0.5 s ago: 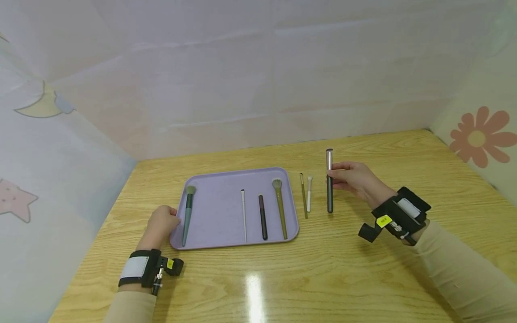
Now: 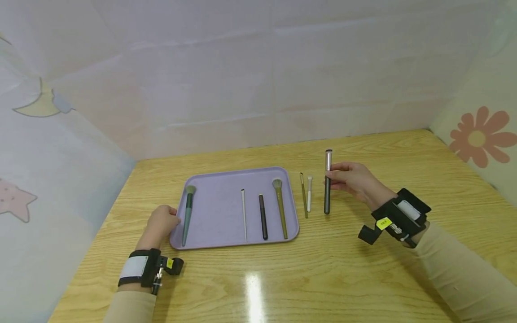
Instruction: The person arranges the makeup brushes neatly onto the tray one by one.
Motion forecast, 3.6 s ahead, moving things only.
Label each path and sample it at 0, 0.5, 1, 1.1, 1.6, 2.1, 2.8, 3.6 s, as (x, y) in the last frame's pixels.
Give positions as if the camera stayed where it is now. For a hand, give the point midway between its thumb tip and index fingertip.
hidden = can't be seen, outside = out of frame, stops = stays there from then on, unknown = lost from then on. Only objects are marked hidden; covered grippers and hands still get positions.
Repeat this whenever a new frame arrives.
black makeup brush with silver ferrule: (328, 182) (325, 183) (320, 184) (319, 184) (313, 185) (310, 186) (305, 189) (296, 190)
right hand: (332, 171) (331, 173) (325, 173) (324, 174) (318, 175) (315, 177) (310, 180) (302, 181)

